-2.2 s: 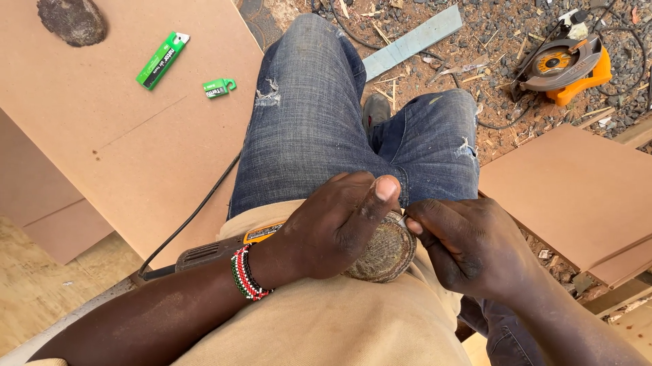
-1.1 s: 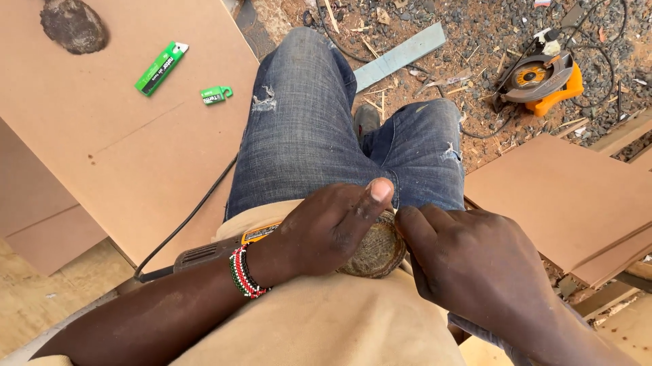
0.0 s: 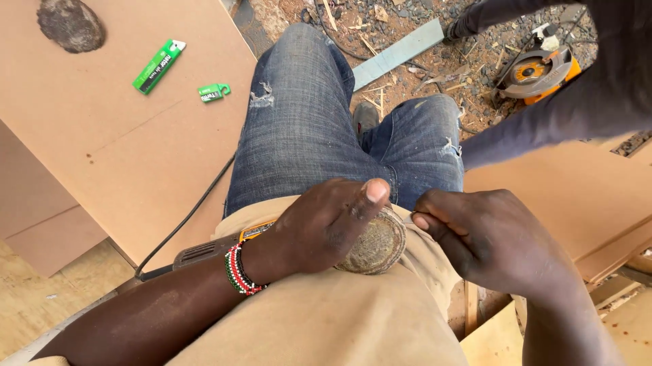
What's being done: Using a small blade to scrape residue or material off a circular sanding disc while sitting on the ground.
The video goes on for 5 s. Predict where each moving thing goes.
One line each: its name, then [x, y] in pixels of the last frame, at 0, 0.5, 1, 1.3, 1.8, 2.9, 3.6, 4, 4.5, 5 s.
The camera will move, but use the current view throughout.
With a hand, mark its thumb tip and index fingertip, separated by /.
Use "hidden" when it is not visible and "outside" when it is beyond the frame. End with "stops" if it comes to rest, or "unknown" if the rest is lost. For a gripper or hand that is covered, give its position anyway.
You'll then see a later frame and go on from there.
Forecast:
orange angle grinder with sanding disc: [371, 243] [369, 239] [358, 238] [362, 235] [366, 231] [373, 222] [373, 223] [381, 212] [376, 218] [375, 219]
small silver utility blade: [406, 220] [407, 235] hidden hidden hidden hidden hidden hidden hidden hidden
left hand: [381, 191]/[361, 225] [360, 215]/[375, 205] [354, 272]/[356, 183] [327, 267]/[361, 175] [360, 274]/[376, 171] [374, 264]/[376, 176] [380, 260]/[375, 173] [383, 254]/[372, 168] [378, 259]/[370, 169] [382, 261]/[372, 170]
right hand: [423, 227]/[431, 228] [418, 249]/[412, 254] [392, 216]/[400, 221] [392, 207]/[406, 225] [388, 207]/[399, 220] [389, 205]/[401, 214] [386, 213]/[402, 228] [399, 239]/[414, 249] [390, 205]/[405, 224] [386, 205]/[399, 223]

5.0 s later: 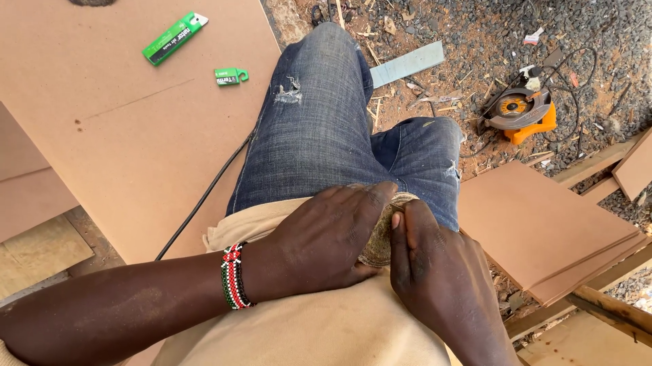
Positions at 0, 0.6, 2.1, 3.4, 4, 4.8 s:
left hand: [379, 275]/[388, 184] [370, 271]/[391, 191] [376, 273]/[387, 189] [368, 274]/[389, 202] [366, 250]/[389, 198] [370, 241]/[385, 204]
right hand: [396, 221]/[404, 241] [394, 236]/[409, 248] [396, 230]/[402, 253] [396, 230]/[403, 243] [393, 250]/[404, 263] [390, 248]/[400, 269]

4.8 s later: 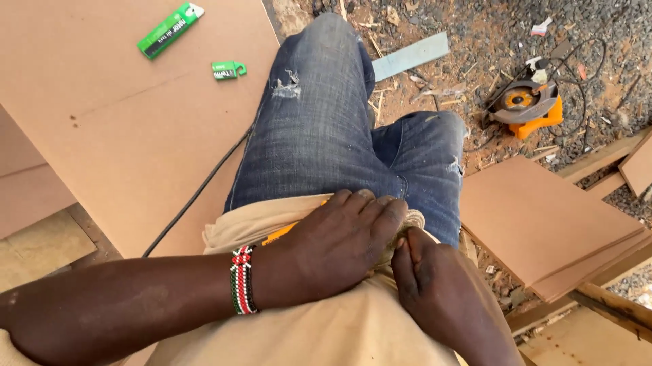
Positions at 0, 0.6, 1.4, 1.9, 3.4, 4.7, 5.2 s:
small silver utility blade: hidden [418, 241] [430, 220] [428, 212] [422, 212] [423, 231] [418, 230]
left hand: [379, 244]/[395, 206] [366, 278]/[400, 191] [351, 264]/[419, 200] [370, 264]/[418, 202] [409, 271]/[407, 208] [408, 287]/[414, 210] [412, 282]/[411, 204]
right hand: [399, 250]/[409, 271] [428, 248]/[410, 269] [445, 231]/[435, 236] [438, 227]/[430, 230] [428, 224]/[429, 211] [439, 233]/[442, 240] [435, 224]/[437, 230]

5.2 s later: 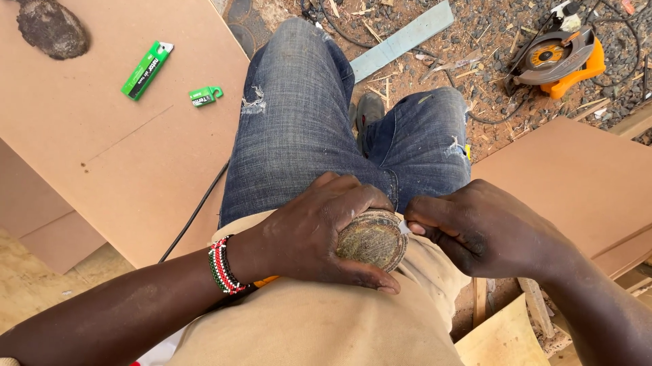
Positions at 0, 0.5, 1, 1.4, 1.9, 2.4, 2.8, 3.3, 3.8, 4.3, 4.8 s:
orange angle grinder with sanding disc: [370, 242] [373, 250] [376, 253] [373, 259] [371, 252] [371, 244] [369, 244] [363, 245] [362, 235] [361, 235] [364, 230]
small silver utility blade: [404, 227] [405, 237] [404, 240] [405, 245] [404, 241] [400, 235] [397, 231] [394, 236] [390, 225] [380, 211] [382, 210]
left hand: [391, 288]/[386, 203] [389, 308]/[384, 217] [400, 310]/[385, 218] [388, 325]/[384, 231] [387, 318]/[383, 224] [395, 308]/[378, 209] [391, 312]/[377, 211] [380, 308]/[373, 221] [394, 299]/[365, 201] [344, 276]/[354, 190] [373, 274]/[364, 177]
right hand: [420, 217]/[425, 223] [421, 249]/[429, 256] [416, 243]/[414, 269] [417, 253]/[420, 262] [416, 246]/[423, 254] [405, 243]/[405, 263] [401, 239]/[398, 260] [404, 246]/[413, 254] [392, 231]/[387, 258] [389, 206]/[399, 244] [386, 218]/[400, 243]

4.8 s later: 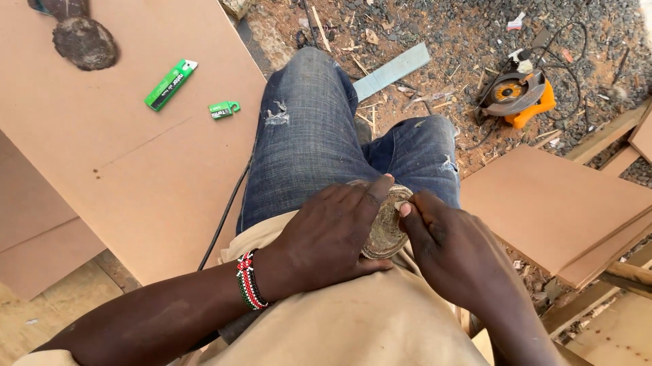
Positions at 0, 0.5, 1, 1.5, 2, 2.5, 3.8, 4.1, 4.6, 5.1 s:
orange angle grinder with sanding disc: [384, 224] [403, 210] [400, 204] [393, 205] [392, 208] [392, 206] [383, 198] [389, 198] [398, 200] [400, 193]
small silver utility blade: [399, 205] [422, 187] [419, 183] [407, 190] [405, 193] [405, 186] [417, 205] [429, 199] [422, 206] [425, 212]
left hand: [392, 266]/[385, 175] [405, 245]/[395, 161] [404, 243]/[394, 156] [395, 243]/[390, 159] [398, 246]/[390, 161] [396, 245]/[389, 159] [387, 246]/[372, 152] [390, 240]/[394, 155] [396, 235]/[413, 162] [412, 200]/[416, 153]
right hand: [403, 212]/[415, 235] [426, 193]/[432, 217] [426, 185]/[435, 214] [409, 197]/[419, 219] [411, 196]/[411, 221] [410, 188]/[418, 205] [427, 205]/[414, 229] [438, 201]/[421, 215] [427, 216]/[418, 208] [434, 231]/[423, 219]

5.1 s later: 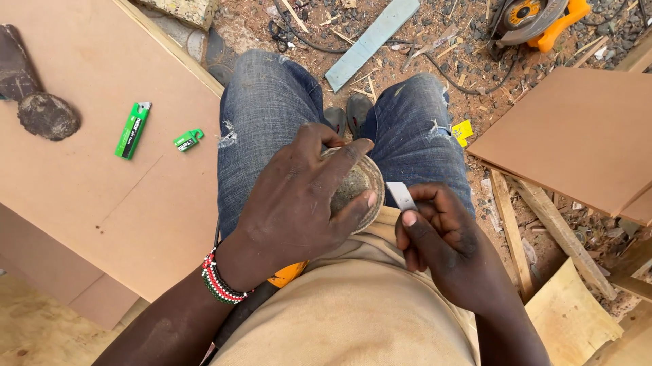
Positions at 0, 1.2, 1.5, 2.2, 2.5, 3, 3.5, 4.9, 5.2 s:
orange angle grinder with sanding disc: [354, 190] [369, 193] [370, 192] [375, 195] [373, 195] [371, 197] [370, 202] stops
small silver utility blade: [400, 196] [394, 210] [394, 210] [393, 205] [394, 203] [393, 204] [393, 206] [394, 213] [388, 213]
left hand: [369, 194]/[362, 140] [356, 192]/[379, 154] [354, 192]/[376, 152] [367, 200]/[376, 150] [367, 199]/[376, 150] [366, 199]/[378, 155] [370, 202]/[383, 158] [365, 200]/[393, 161] [361, 195]/[387, 163]
right hand: [411, 217]/[401, 204] [404, 221]/[379, 229] [406, 219]/[380, 231] [401, 216]/[381, 235] [400, 215]/[383, 233] [401, 214]/[386, 234] [405, 210]/[399, 236] [406, 211]/[410, 239] [399, 216]/[394, 243]

